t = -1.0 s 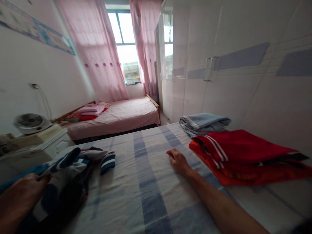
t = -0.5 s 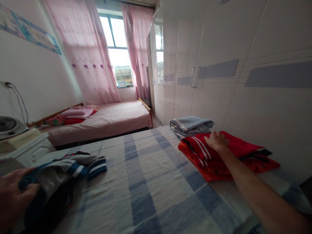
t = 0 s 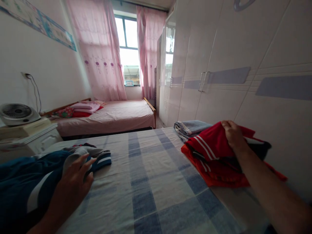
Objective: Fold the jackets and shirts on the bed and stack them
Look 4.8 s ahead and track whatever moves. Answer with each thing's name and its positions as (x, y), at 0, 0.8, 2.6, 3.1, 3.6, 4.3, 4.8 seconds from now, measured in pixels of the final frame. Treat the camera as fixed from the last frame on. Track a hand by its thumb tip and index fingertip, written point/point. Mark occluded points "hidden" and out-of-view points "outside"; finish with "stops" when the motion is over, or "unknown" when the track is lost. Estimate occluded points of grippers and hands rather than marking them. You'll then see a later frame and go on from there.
red jacket with white stripes: (219, 143) (137, 186) (54, 122) (2, 186) (42, 167) stops
orange shirt with green and white print: (227, 175) (227, 175) (227, 175) (227, 175) (227, 175) (223, 161) (152, 150)
left hand: (92, 172)/(96, 160) (126, 178)/(127, 176) (19, 70)/outside (5, 180)/(5, 181) (106, 176)/(108, 167) (122, 184)/(125, 177) (115, 173)/(118, 167)
right hand: (222, 122)/(221, 125) (162, 151)/(163, 157) (163, 158)/(164, 164) (163, 159)/(164, 163) (174, 151)/(172, 150) (226, 147)/(224, 149) (184, 103)/(183, 108)

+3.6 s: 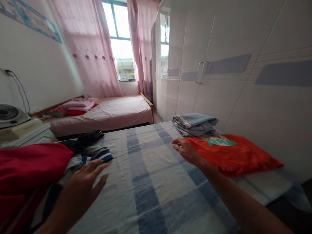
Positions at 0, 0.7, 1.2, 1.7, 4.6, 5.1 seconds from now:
orange shirt with green and white print: (232, 153) (223, 152) (158, 148) (134, 166) (16, 172) (16, 172)
light blue tweed jacket: (195, 124) (195, 124) (195, 124) (195, 124) (184, 121) (174, 139)
left hand: (104, 176)/(106, 166) (123, 182)/(126, 175) (114, 172)/(117, 165) (79, 156)/(74, 150) unknown
right hand: (174, 145)/(172, 145) (225, 138)/(224, 140) (186, 93)/(184, 99) (173, 126)/(171, 128) (184, 101)/(181, 109) unknown

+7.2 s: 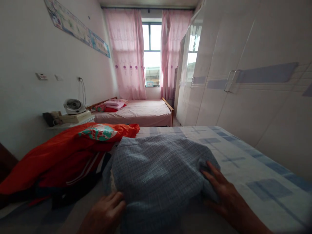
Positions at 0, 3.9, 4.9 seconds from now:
light blue tweed jacket: (161, 175) (162, 140) (162, 150)
left hand: (119, 207)/(126, 206) (128, 117)/(126, 116) (143, 134)/(143, 136)
right hand: (210, 193)/(203, 173) (198, 112)/(200, 113) (183, 147)/(179, 149)

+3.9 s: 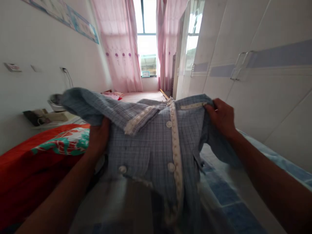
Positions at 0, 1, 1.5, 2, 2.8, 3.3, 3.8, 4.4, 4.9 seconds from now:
light blue tweed jacket: (158, 146) (159, 157) (159, 164) (170, 167) (173, 166) (172, 165) (179, 168) (167, 159) (163, 145)
left hand: (110, 118)/(111, 116) (133, 139)/(135, 140) (132, 170)/(134, 170) unknown
right hand: (206, 107)/(207, 109) (185, 152)/(179, 153) unknown

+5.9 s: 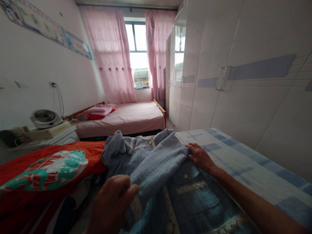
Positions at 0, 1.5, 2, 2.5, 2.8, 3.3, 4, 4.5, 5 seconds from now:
light blue tweed jacket: (158, 179) (158, 173) (150, 168) (151, 166) (152, 165) (146, 163) (139, 165) (156, 176) (156, 185)
left hand: (126, 193)/(137, 188) (150, 200)/(157, 192) (157, 195)/(160, 182) (154, 186)/(157, 177) (154, 186)/(157, 177) (156, 184)/(157, 176) (158, 194)/(157, 176) (156, 191)/(156, 179) (120, 158)/(120, 153)
right hand: (192, 155)/(185, 147) (193, 140)/(191, 141) (177, 132)/(179, 133) (169, 135)/(172, 132) (169, 145)/(170, 141) (150, 144)/(149, 140) (151, 121)/(150, 117) (206, 188)/(195, 179) (195, 193)/(185, 187)

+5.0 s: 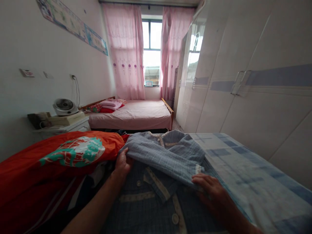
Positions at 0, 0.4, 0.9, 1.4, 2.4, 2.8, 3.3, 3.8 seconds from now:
light blue tweed jacket: (163, 179) (166, 177) (165, 177) (167, 177) (167, 177) (167, 176) (166, 173) (163, 167)
left hand: (131, 150)/(131, 146) (129, 152)/(131, 149) (150, 178)/(148, 176) (151, 173)/(148, 174) (148, 177)/(146, 173) (139, 183)/(136, 180) (140, 166)/(142, 165) (138, 135)/(135, 134)
right hand: (202, 192)/(192, 185) (197, 200)/(186, 194) (199, 177)/(199, 167) (204, 155)/(203, 153) (187, 172)/(189, 174) (196, 164)/(195, 160) (187, 176)/(190, 183) (181, 135)/(182, 136)

